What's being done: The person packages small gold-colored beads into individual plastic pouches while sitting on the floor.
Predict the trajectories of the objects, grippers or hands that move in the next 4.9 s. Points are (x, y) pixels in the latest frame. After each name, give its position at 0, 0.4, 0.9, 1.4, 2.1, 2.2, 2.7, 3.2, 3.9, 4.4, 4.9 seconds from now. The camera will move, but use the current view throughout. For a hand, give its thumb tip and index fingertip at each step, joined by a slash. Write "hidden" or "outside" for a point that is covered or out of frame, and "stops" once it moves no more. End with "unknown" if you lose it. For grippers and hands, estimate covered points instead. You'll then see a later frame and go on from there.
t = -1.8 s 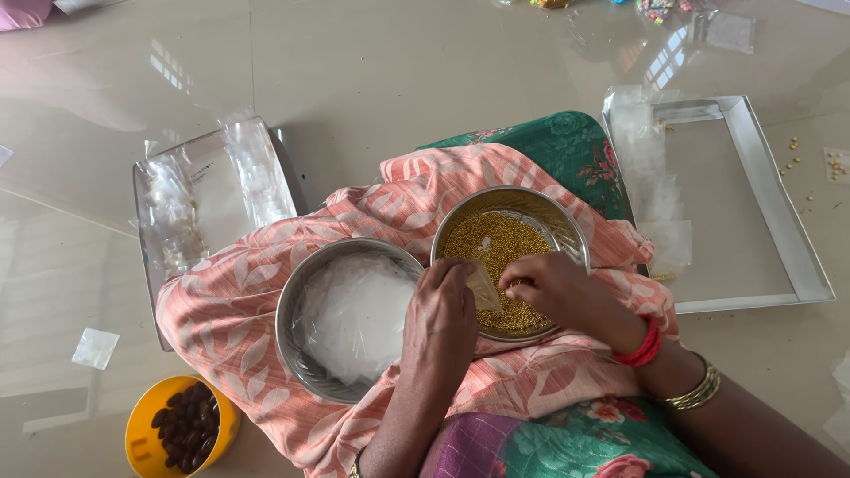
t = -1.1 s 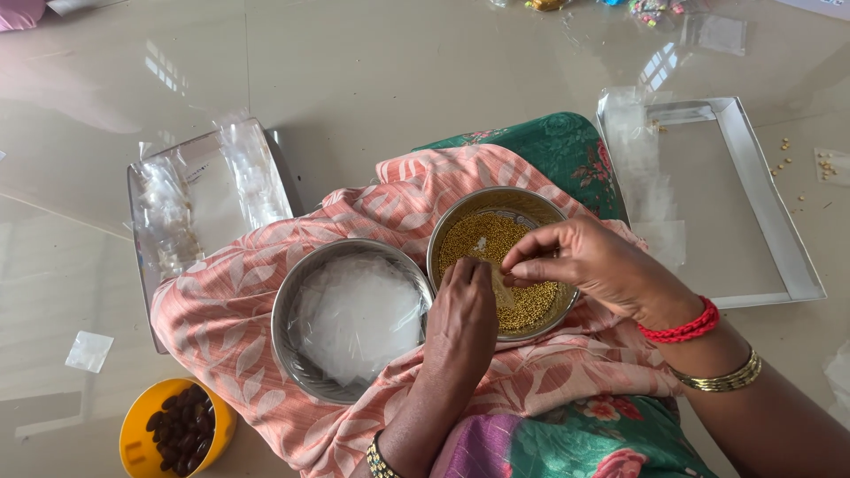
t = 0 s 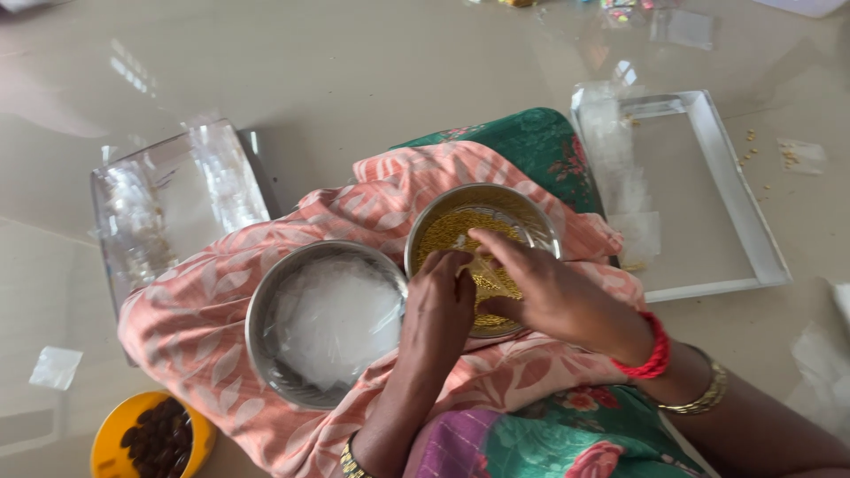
small clear plastic pouch: (483, 276) (550, 215) (687, 249) (587, 275) stops
small clear plastic pouch: hidden hidden hidden hidden hidden hidden (336, 293) (405, 296) (433, 271) (433, 284) (429, 279)
left hand: (465, 274)/(469, 256) (465, 260)/(465, 235) (370, 296)/(370, 280) (381, 325)/(332, 290) (349, 315)/(323, 299) (361, 322)/(330, 296) (317, 310)/(307, 295) (376, 310)/(369, 287) (428, 302)/(425, 304) (414, 294)/(408, 288) (419, 296)/(418, 291)
right hand: (490, 299)/(477, 236) (569, 220)/(554, 208) (652, 266)/(646, 262) (659, 252)/(674, 234) (608, 205)/(610, 187) (602, 209)/(602, 191) (565, 226)/(560, 207) (449, 283)/(426, 252) (437, 298)/(432, 270) (433, 317)/(424, 269) (456, 336)/(430, 299)

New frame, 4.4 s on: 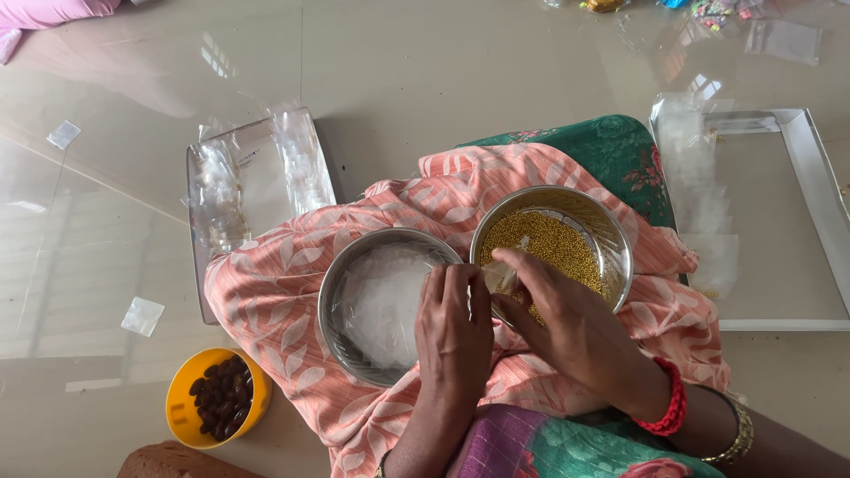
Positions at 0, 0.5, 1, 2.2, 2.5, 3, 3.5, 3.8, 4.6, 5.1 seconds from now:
small clear plastic pouch: (501, 274) (496, 270) (495, 291) (516, 311) (518, 311) (519, 314) (517, 313) (523, 314) stops
left hand: (480, 282)/(475, 276) (484, 285)/(483, 280) (485, 287)/(482, 281) (548, 356)/(525, 260) (546, 344)/(523, 262) (548, 341)/(520, 261) (544, 336)/(516, 261) (546, 334)/(517, 260) (544, 332)/(520, 261) (549, 330)/(533, 265)
right hand: (499, 306)/(494, 258) (517, 328)/(494, 289) (517, 343)/(498, 316) (567, 336)/(529, 322) (567, 265)/(557, 249) (564, 306)/(550, 280) (551, 306)/(547, 282) (555, 296)/(549, 289) (555, 285)/(534, 287) (543, 295)/(522, 285)

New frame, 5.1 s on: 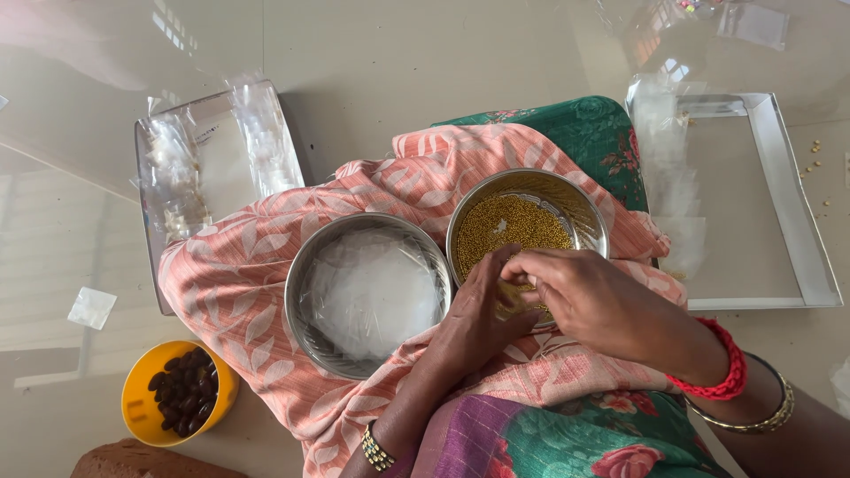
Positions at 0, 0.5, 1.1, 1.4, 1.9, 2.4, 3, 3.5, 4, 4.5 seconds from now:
small clear plastic pouch: (513, 297) (506, 292) (509, 291) (512, 293) (511, 290) (518, 293) (514, 282) (519, 277) (505, 269) (506, 276)
left hand: (537, 319)/(522, 251) (532, 309)/(504, 241) (531, 310)/(505, 244) (532, 314)/(509, 247) (531, 315)/(508, 247) (532, 323)/(518, 261) (513, 288)/(515, 273) (506, 283)/(514, 270) (514, 294)/(514, 289) (511, 301)/(513, 295)
right hand: (533, 283)/(511, 272) (560, 279)/(547, 259) (556, 270)/(545, 264) (533, 278)/(520, 271) (532, 276)/(516, 262) (531, 288)/(502, 247) (533, 269)/(528, 254) (520, 274)/(511, 229) (518, 268)/(511, 246) (516, 274)/(509, 250)

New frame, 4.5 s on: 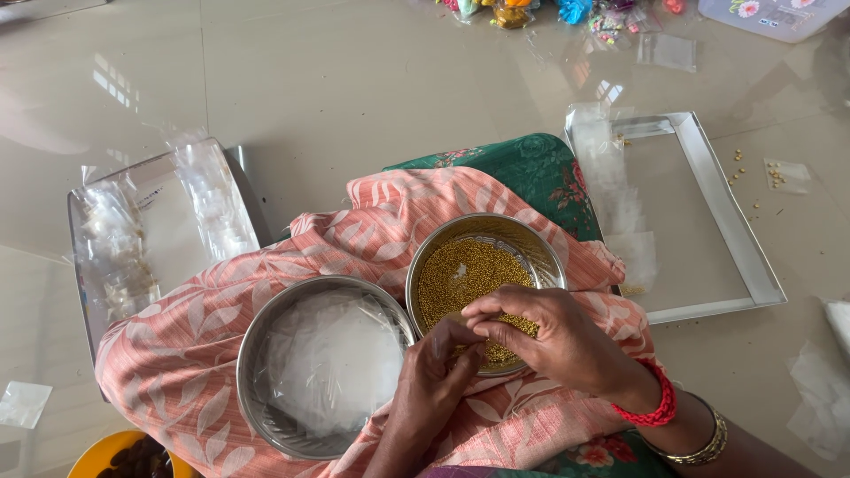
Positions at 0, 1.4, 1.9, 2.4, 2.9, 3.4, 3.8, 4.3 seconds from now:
small clear plastic pouch: (470, 332) (472, 340) (477, 348) (484, 346) (533, 283) (651, 284) (640, 276) (624, 278)
left hand: (479, 353)/(481, 346) (458, 333)/(465, 327) (475, 349)/(480, 341) (471, 345)/(481, 337) (473, 340)/(480, 333) (478, 347)/(485, 338) (478, 347)/(485, 339) (410, 338)/(404, 320)
right hand: (479, 333)/(469, 308) (482, 341)/(478, 324) (484, 351)/(472, 338) (490, 339)/(486, 323) (566, 289)/(555, 275) (674, 287)/(666, 285) (648, 292)/(648, 289) (644, 234)/(643, 225)

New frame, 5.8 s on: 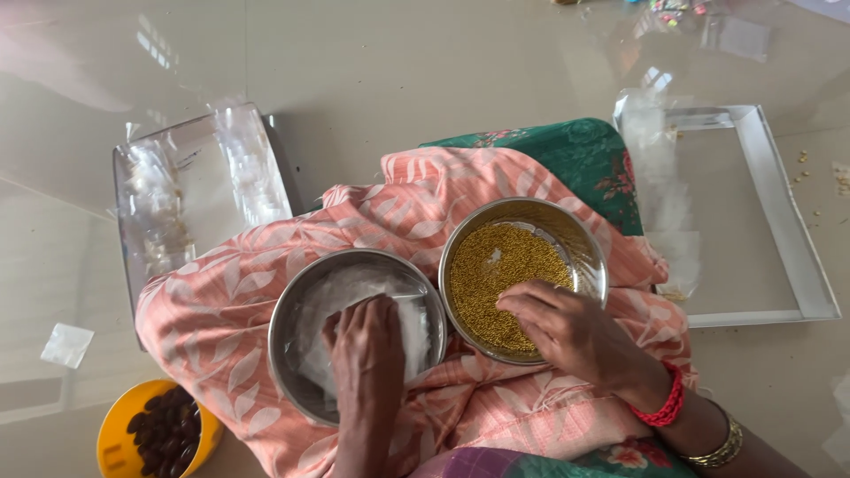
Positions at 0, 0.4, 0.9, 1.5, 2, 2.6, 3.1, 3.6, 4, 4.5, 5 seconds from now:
small clear plastic pouch: (402, 308) (447, 325) (469, 307) (468, 315) (470, 318) (480, 310) (471, 296) (467, 309) stops
left hand: (393, 308)/(387, 306) (438, 324)/(440, 321) (464, 308)/(460, 319) (469, 316)/(468, 317) (474, 314)/(469, 310) (480, 325)/(477, 294) (468, 321)/(467, 314) (471, 316)/(480, 310) (473, 325)/(482, 312) (476, 328)/(478, 307) (481, 325)/(481, 318)
right hand: (521, 324)/(502, 304) (491, 326)/(478, 277) (482, 337)/(478, 297) (475, 359)/(467, 279) (474, 358)/(468, 275) (501, 331)/(477, 266) (487, 328)/(479, 275) (481, 335)/(472, 282) (478, 328)/(472, 284) (482, 326)/(473, 275) (486, 320)/(474, 279)

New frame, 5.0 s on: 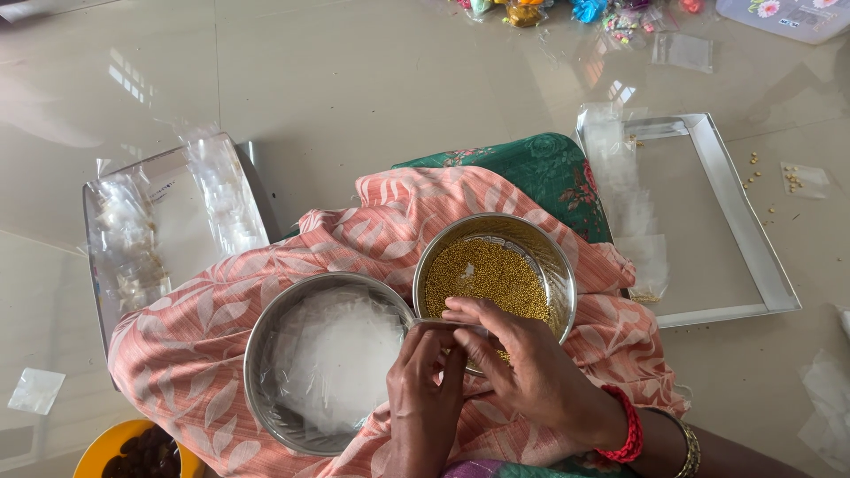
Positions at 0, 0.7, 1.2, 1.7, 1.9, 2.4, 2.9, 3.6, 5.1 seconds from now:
small clear plastic pouch: (442, 325) (447, 321) (446, 321) (447, 305) (455, 304) (450, 311) (445, 323) (454, 323) (463, 311)
left hand: (460, 344)/(460, 337) (457, 344)/(462, 334) (466, 342)/(461, 332) (470, 348)/(464, 330) (457, 339)/(442, 302) (447, 347)/(447, 317) (441, 347)/(429, 300) (450, 336)/(452, 329) (442, 322)/(446, 298)
right hand: (462, 340)/(449, 300) (465, 345)/(452, 292) (474, 343)/(447, 295) (473, 336)/(461, 305) (469, 337)/(464, 314) (473, 344)/(459, 304) (477, 350)/(455, 306) (474, 324)/(470, 311) (510, 298)/(494, 294)

